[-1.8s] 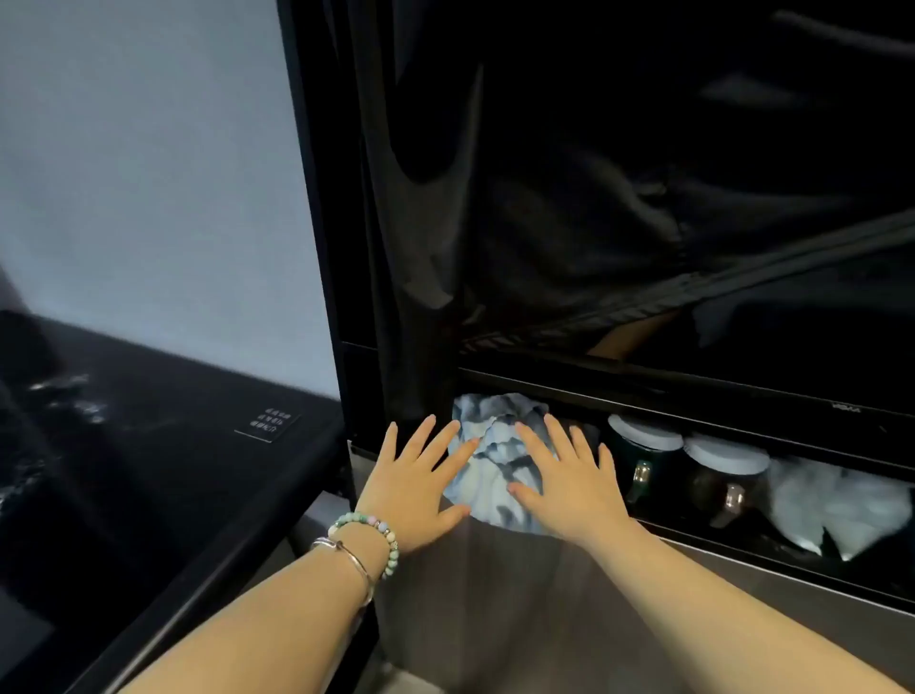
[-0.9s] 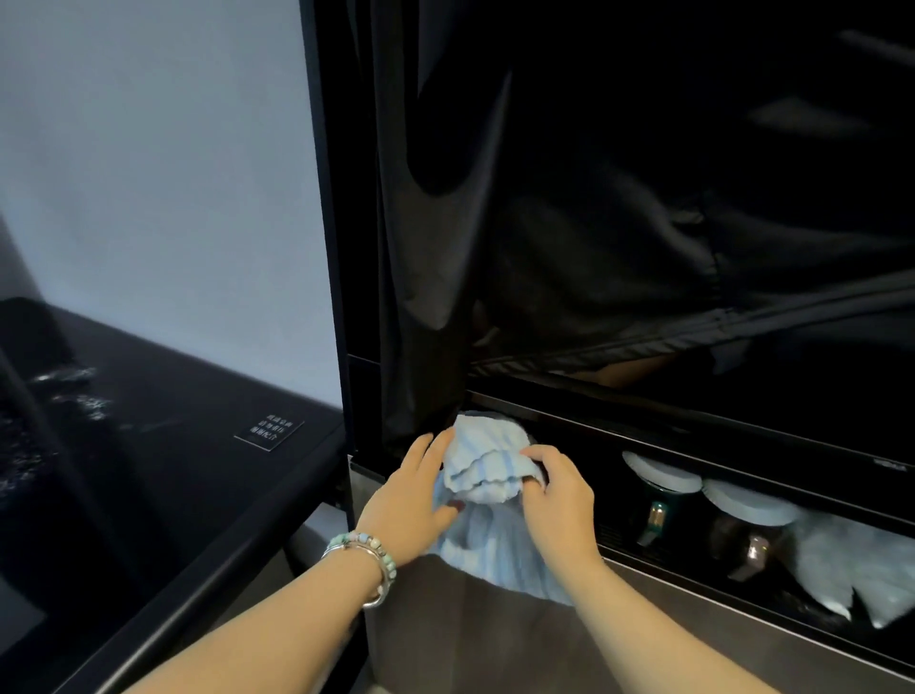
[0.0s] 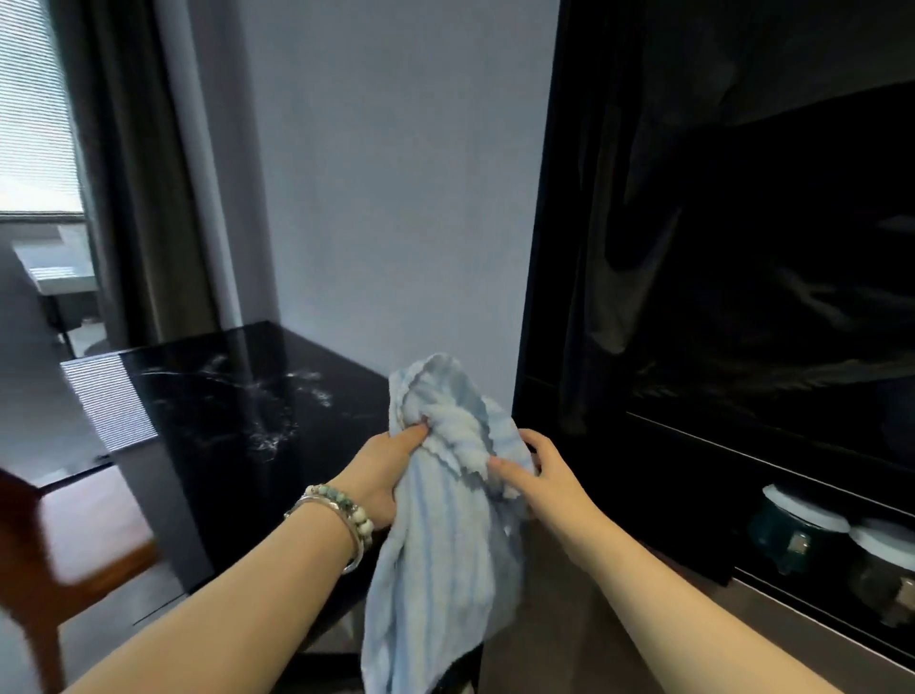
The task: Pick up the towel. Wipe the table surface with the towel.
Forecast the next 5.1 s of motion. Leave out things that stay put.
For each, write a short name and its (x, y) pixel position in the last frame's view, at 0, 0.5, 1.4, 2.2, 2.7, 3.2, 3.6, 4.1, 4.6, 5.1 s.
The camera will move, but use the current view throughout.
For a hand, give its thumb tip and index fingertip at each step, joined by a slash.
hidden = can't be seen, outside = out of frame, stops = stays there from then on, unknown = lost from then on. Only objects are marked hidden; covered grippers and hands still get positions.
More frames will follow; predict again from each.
light blue striped towel: (443, 522) (300, 486) (218, 463) (432, 453) (454, 445) (431, 461) (455, 451) (439, 443) (412, 464) (380, 480)
left hand: (433, 425)/(444, 444) (244, 377)/(285, 409) (235, 430)/(230, 415) (369, 455)/(369, 437) (378, 466)/(364, 444) (374, 468)/(363, 445) (372, 469)/(362, 446) (373, 467)/(361, 445) (362, 472)/(354, 449) (317, 475)/(308, 451)
right hand: (484, 457)/(502, 430) (302, 420)/(314, 408) (236, 453)/(265, 402) (398, 460)/(407, 429) (421, 442)/(433, 423) (405, 461)/(408, 446) (419, 443)/(436, 433) (415, 438)/(423, 430) (379, 468)/(378, 460) (358, 497)/(349, 489)

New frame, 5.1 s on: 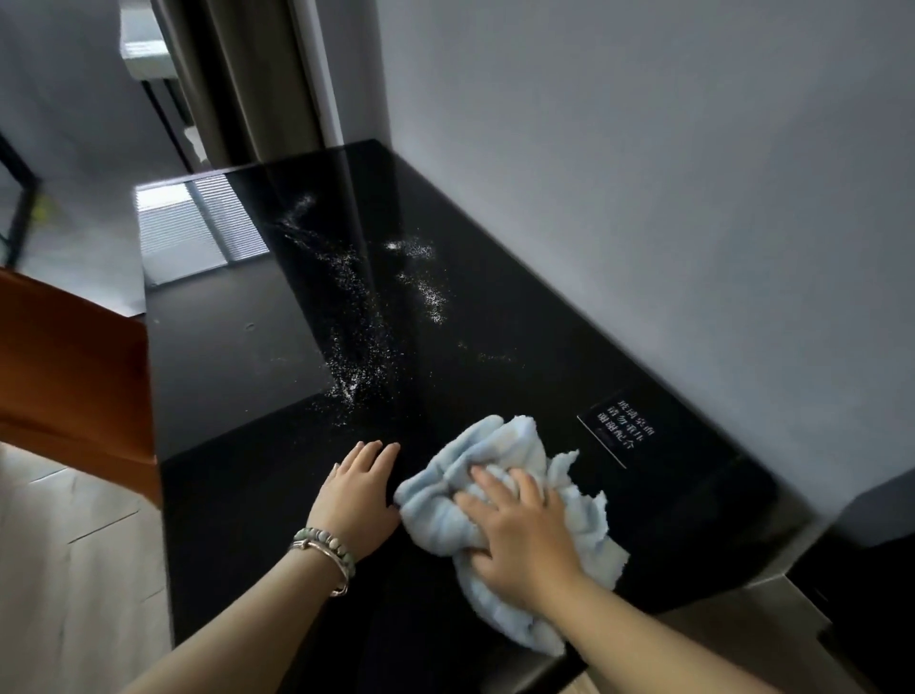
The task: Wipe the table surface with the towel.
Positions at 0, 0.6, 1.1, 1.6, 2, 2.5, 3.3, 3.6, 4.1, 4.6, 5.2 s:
light blue striped towel: (510, 522) (582, 444) (628, 466) (651, 487) (578, 524) (654, 535) (698, 505) (603, 609) outside outside (469, 660)
left hand: (408, 485)/(398, 429) (391, 499)/(383, 439) (395, 495)/(381, 439) (393, 504)/(379, 451) (381, 528)/(381, 469) (482, 532)/(496, 467) (540, 521)/(518, 434) (508, 536)/(501, 449) (357, 655)/(386, 566) (320, 661)/(361, 593) (248, 543)/(275, 482)
right hand: (468, 570)/(456, 527) (537, 421)/(546, 392) (575, 441)/(583, 414) (593, 463)/(609, 427) (526, 509)/(533, 470) (615, 499)/(647, 461) (674, 477)/(754, 483) (587, 582)/(669, 577) outside outside (425, 590)/(478, 558)

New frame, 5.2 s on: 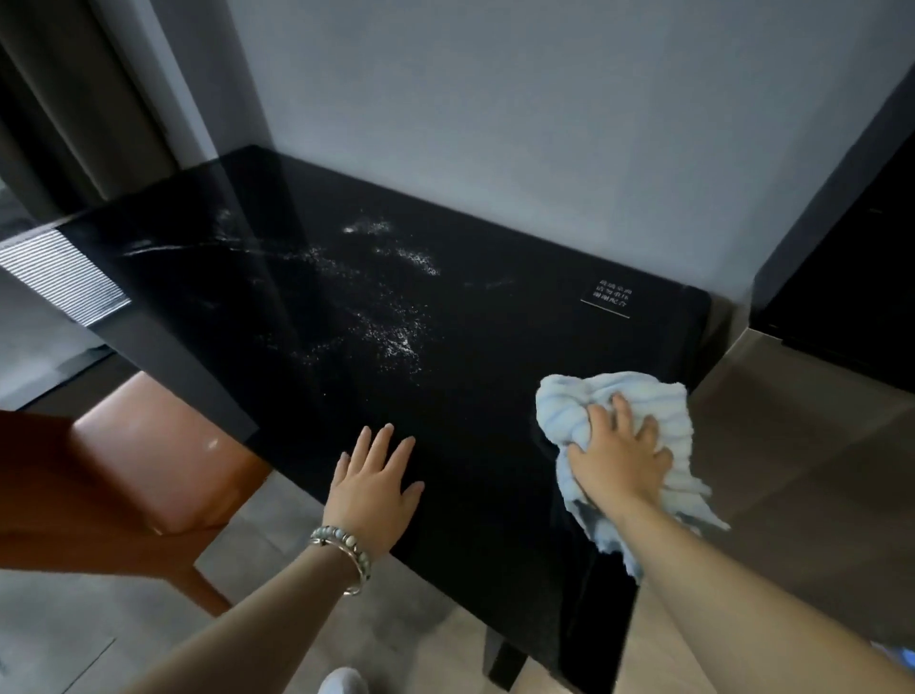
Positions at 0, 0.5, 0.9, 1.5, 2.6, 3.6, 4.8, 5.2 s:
light blue striped towel: (622, 455) (516, 489) (494, 444) (481, 407) (539, 357) (507, 342) (508, 320) (482, 321)
left hand: (420, 471)/(407, 423) (378, 465)/(392, 404) (352, 430)/(356, 359) (378, 397)/(357, 324) (362, 363)/(354, 306) (372, 365)/(346, 305) (373, 364)/(345, 303) (414, 334)/(406, 268)
right hand: (568, 433)/(589, 398) (445, 460)/(485, 437) (437, 422)/(457, 382) (428, 397)/(438, 398) (494, 338)/(508, 323) (465, 323)/(488, 302) (494, 313)/(490, 284) (470, 323)/(453, 296)

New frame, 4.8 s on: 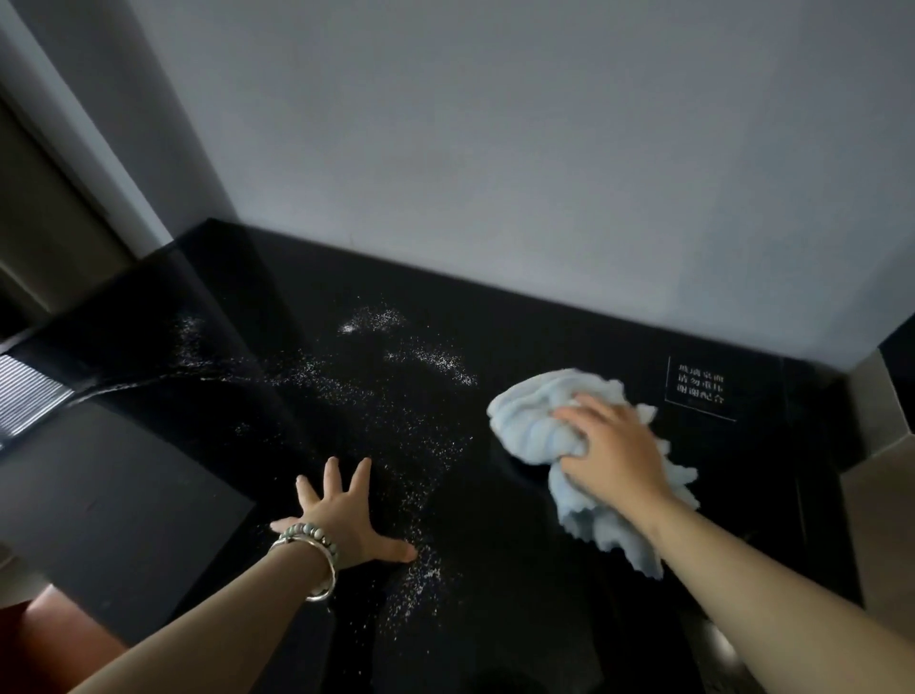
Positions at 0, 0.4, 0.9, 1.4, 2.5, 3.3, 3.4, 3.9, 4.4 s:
light blue striped towel: (589, 455) (558, 468) (593, 431) (588, 412) (574, 385) (668, 399) (604, 430) (581, 463) (562, 541)
left hand: (421, 552)/(365, 450) (468, 496)/(439, 393) (494, 481)/(460, 392) (494, 480)/(462, 391) (496, 479)/(462, 391) (496, 479)/(461, 391) (496, 478)/(461, 390) (492, 477)/(461, 391) (418, 491)/(394, 425)
right hand: (568, 447)/(553, 404) (544, 473)/(511, 431) (553, 434)/(546, 389) (558, 410)/(553, 389) (537, 374)/(529, 363) (629, 373)/(633, 345) (562, 401)/(557, 371) (541, 465)/(534, 431) (515, 541)/(515, 494)

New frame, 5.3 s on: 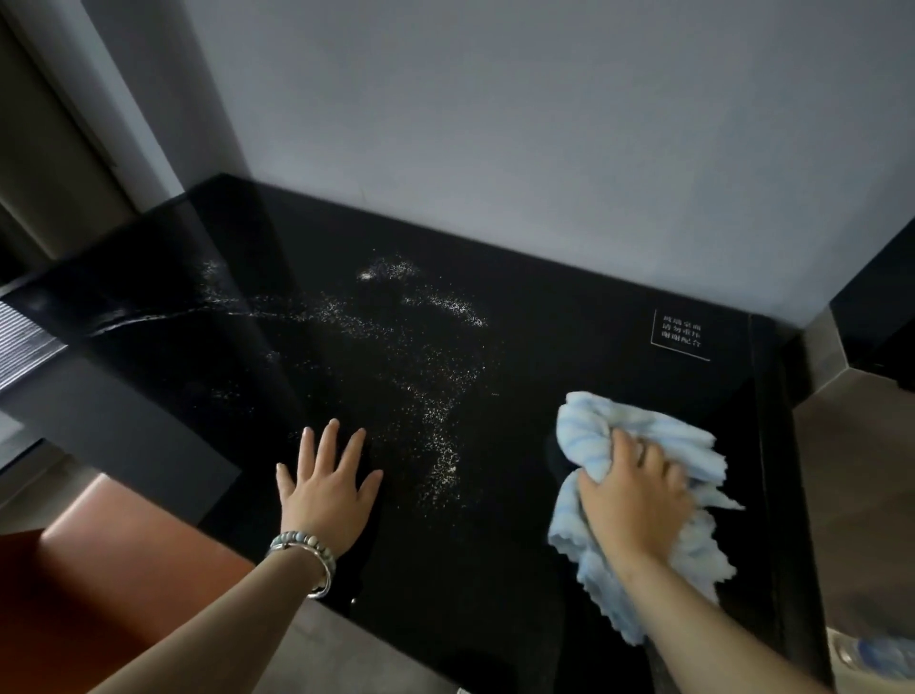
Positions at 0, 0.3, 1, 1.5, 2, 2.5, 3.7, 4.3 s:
light blue striped towel: (640, 501) (497, 538) (542, 566) (442, 540) (478, 545) (585, 537) (494, 439) (593, 388)
left hand: (379, 462)/(357, 419) (331, 466)/(313, 420) (262, 502)/(271, 444) (231, 486)/(265, 450) (261, 460)/(282, 426) (357, 449)/(370, 413) (371, 406)/(370, 372) (401, 382)/(387, 338)
right hand: (593, 480)/(611, 452) (459, 511)/(478, 472) (491, 514)/(533, 484) (399, 520)/(428, 468) (438, 533)/(459, 489) (543, 491)/(564, 470) (477, 402)/(484, 408) (549, 363)/(569, 336)

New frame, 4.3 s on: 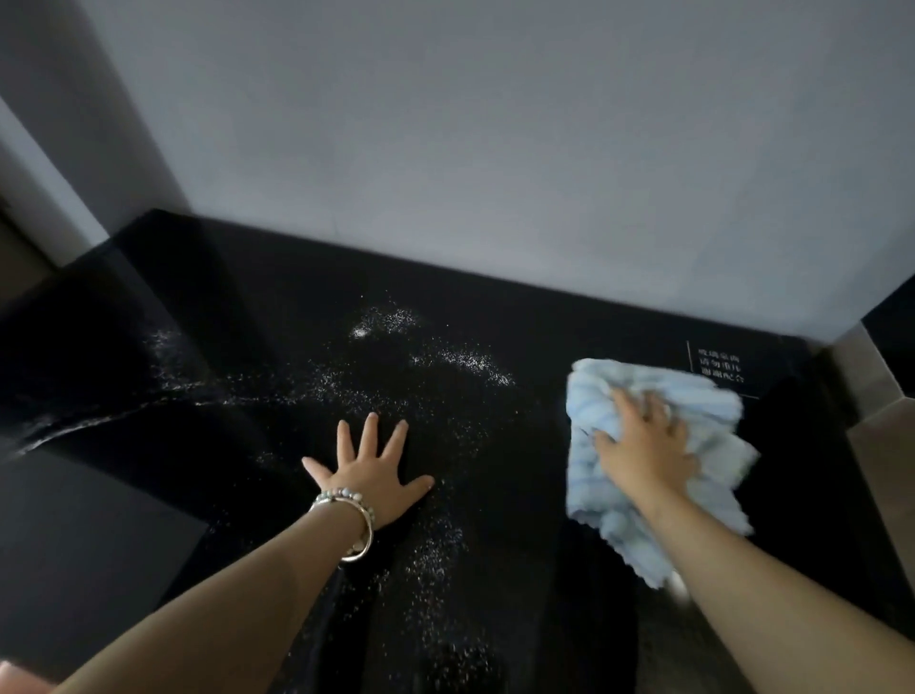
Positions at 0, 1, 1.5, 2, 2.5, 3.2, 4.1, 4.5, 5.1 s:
light blue striped towel: (655, 455) (539, 421) (565, 400) (514, 376) (530, 353) (492, 383) (428, 489) (488, 535) (475, 636)
left hand: (433, 474)/(403, 416) (425, 460)/(402, 407) (413, 415)/(372, 365) (414, 415)/(373, 365) (414, 416)/(374, 366) (413, 419)/(373, 367) (315, 502)/(305, 455) (313, 560)/(310, 510) (260, 648)/(260, 585)
right hand: (599, 428)/(614, 391) (520, 401)/(516, 373) (546, 392)/(535, 366) (497, 371)/(484, 348) (496, 352)/(490, 326) (472, 380)/(458, 365) (405, 508)/(376, 479) (454, 553)/(431, 523) (423, 657)/(408, 594)

